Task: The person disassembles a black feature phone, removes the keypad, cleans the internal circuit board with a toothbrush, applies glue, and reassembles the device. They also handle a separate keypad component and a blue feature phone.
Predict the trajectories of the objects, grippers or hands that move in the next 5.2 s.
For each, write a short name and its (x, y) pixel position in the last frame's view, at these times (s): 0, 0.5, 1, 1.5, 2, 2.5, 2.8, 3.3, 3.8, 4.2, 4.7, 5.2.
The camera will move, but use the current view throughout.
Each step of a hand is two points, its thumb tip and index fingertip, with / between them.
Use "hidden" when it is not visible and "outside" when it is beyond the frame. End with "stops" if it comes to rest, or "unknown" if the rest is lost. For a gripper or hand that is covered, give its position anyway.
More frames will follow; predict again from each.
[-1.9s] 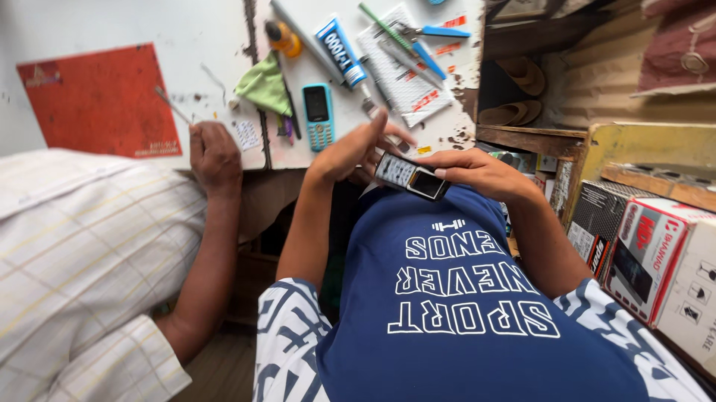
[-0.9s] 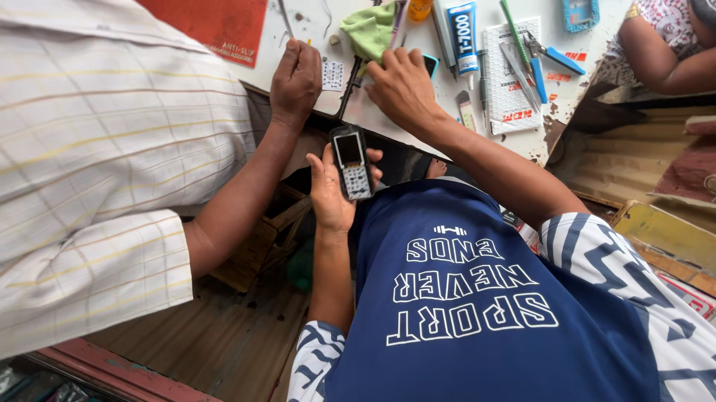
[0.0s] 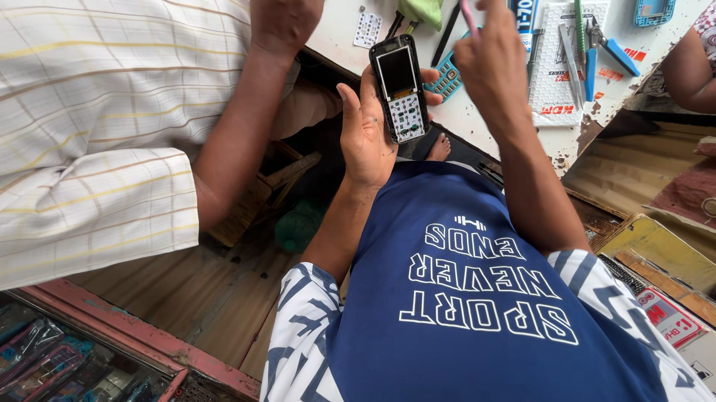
black feature phone: (399, 89) (417, 70) (448, 67) (462, 69) (457, 75) (448, 65) (431, 72) (418, 84) (454, 97) (472, 101) (494, 115) (495, 117)
pink and purple toothbrush: (470, 20) (495, 140) (492, 144) (469, 146) (502, 121) (467, 152) (498, 133) (498, 112) stops
metal tweezers: (571, 65) (571, 65) (571, 65) (571, 65) (571, 65) (571, 65) (571, 65) (571, 65) (550, 56) (612, 107) (584, 159) (585, 155)
left hand: (334, 87)/(400, 60) (352, 77)/(411, 42) (386, 71)/(438, 35) (399, 77)/(451, 46) (400, 82)/(447, 45) (390, 69)/(440, 42) (378, 72)/(422, 36) (421, 84)/(418, 51) (465, 115)/(462, 68) (476, 126)/(473, 69) (494, 144)/(494, 82) (496, 147)/(493, 82)
right hand: (474, 45)/(483, 16) (508, 172)/(508, 153) (492, 179)/(488, 158) (497, 172)/(496, 145) (494, 168)/(496, 139) (493, 179)/(491, 151) (508, 164)/(506, 140) (530, 112)/(544, 88) (556, 88)/(565, 70) (562, 120)/(579, 105) (546, 146)/(556, 140) (546, 145)/(557, 139)

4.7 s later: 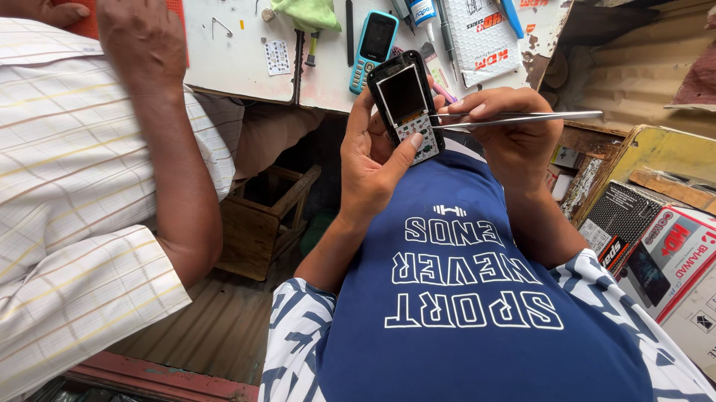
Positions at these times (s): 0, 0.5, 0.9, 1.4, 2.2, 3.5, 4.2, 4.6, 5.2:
black feature phone: (406, 109) (409, 111) (406, 111) (405, 111) (377, 109) (298, 165) (295, 170) (326, 135) (378, 116)
metal tweezers: (518, 118) (519, 116) (516, 121) (509, 116) (534, 89) (462, 44) stops
green-handled craft knife: outside outside outside outside outside outside outside outside (527, 138)
left hand: (418, 138)/(392, 78) (421, 139)/(393, 78) (421, 139)/(391, 82) (419, 138)/(392, 82) (392, 130)/(366, 78) (312, 172)/(281, 145) (311, 176)/(277, 146) (341, 149)/(311, 110) (394, 142)/(358, 81)
right hand: (474, 119)/(482, 110) (473, 118)/(483, 108) (469, 122)/(481, 112) (467, 122)/(476, 111) (488, 98)/(497, 90) (400, 90)/(396, 81) outside outside (479, 135)/(507, 115)

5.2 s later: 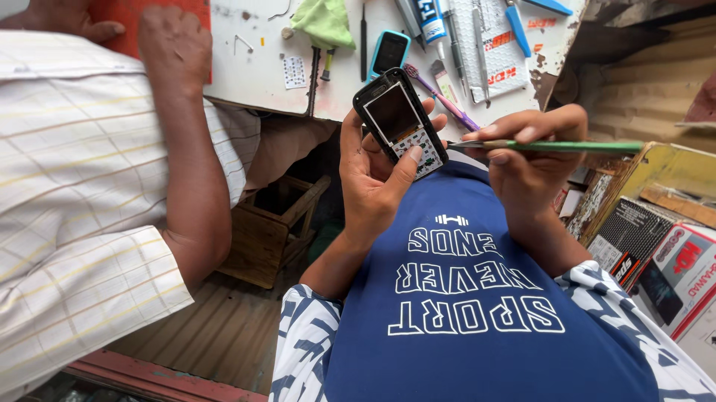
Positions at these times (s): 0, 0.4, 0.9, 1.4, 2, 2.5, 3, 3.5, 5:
black feature phone: (401, 125) (418, 125) (425, 125) (427, 124) (432, 123) stops
green-handled craft knife: (548, 146) (550, 154) (551, 149) (542, 165) (543, 163) (544, 162) (539, 169) (535, 173) (545, 135)
left hand: (416, 150)/(382, 91) (433, 153)/(405, 96) (441, 154)/(414, 98) (442, 153)/(411, 96) (448, 153)/(417, 98) (449, 152)/(418, 97) (451, 153)/(415, 99) (452, 152)/(412, 99) (451, 150)/(421, 94)
right hand: (499, 143)/(527, 124) (495, 153)/(505, 137) (503, 152)/(504, 132) (491, 155)/(501, 139) (494, 154)/(504, 140) (498, 157)/(506, 140) (493, 156)/(505, 142) (493, 162)/(503, 145) (504, 134)/(506, 126)

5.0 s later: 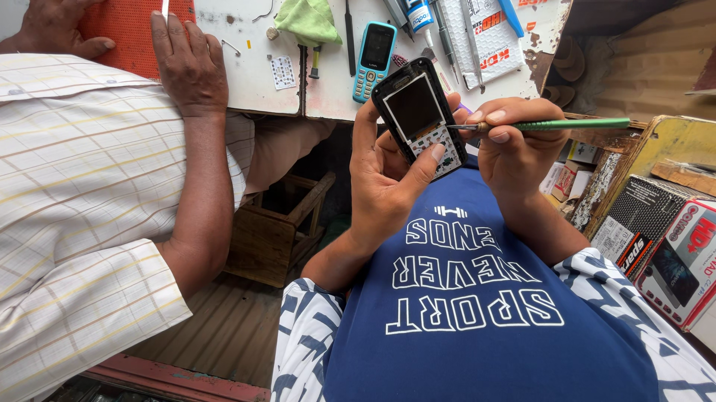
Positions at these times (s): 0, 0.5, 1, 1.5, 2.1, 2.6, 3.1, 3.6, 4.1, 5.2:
green-handled craft knife: (541, 124) (543, 129) (543, 129) (543, 137) (544, 140) (544, 140) (544, 132) (538, 111) (543, 115) (543, 115)

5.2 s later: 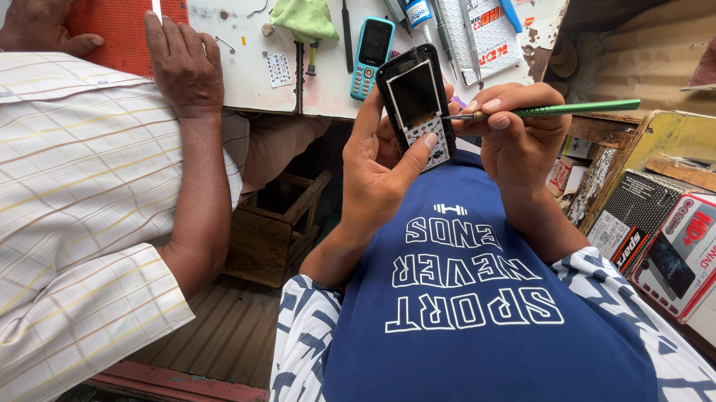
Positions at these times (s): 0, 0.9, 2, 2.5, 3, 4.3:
green-handled craft knife: (545, 109) (543, 108) (534, 105) (534, 113) (533, 114) (532, 121)
left hand: (432, 138)/(412, 78) (434, 137)/(411, 82) (432, 133)/(414, 81) (432, 132)/(413, 80) (435, 132)/(414, 82) (419, 130)/(407, 85)
right hand: (501, 114)/(496, 104) (502, 114)/(492, 106) (493, 111)/(487, 102) (492, 114)/(489, 105) (492, 114)/(489, 106) (480, 122)/(482, 111)

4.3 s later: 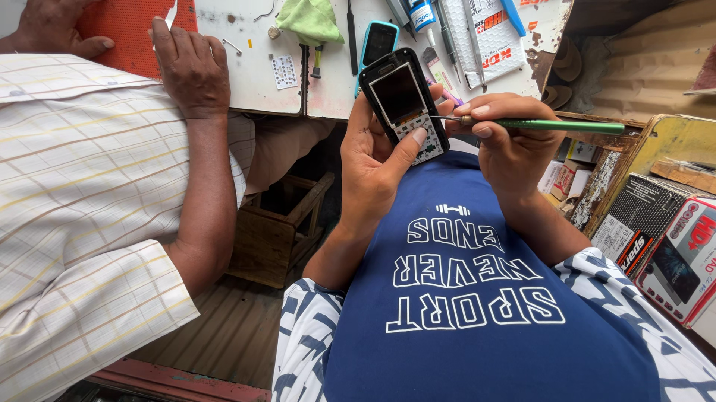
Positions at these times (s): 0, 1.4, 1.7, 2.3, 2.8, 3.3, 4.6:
black feature phone: (404, 108) (386, 117) (352, 133) (353, 133) (367, 122) (372, 119) (373, 112)
metal tweezers: (473, 41) (473, 41) (473, 41) (468, 38) (453, 133) (449, 134) (448, 112)
green-handled craft knife: (533, 124) (510, 137) (525, 26) (483, 26) stops
left hand: (420, 132)/(409, 87) (402, 130)/(390, 95) (366, 138)/(354, 112) (366, 138)/(353, 110) (382, 129)/(370, 100) (387, 130)/(375, 100) (388, 131)/(366, 88)
right hand: (482, 124)/(483, 112) (449, 138)/(456, 126) (485, 53)/(505, 34) (473, 69)/(482, 35) (426, 138)/(428, 119) (415, 139)/(415, 122) (423, 121)/(424, 106)

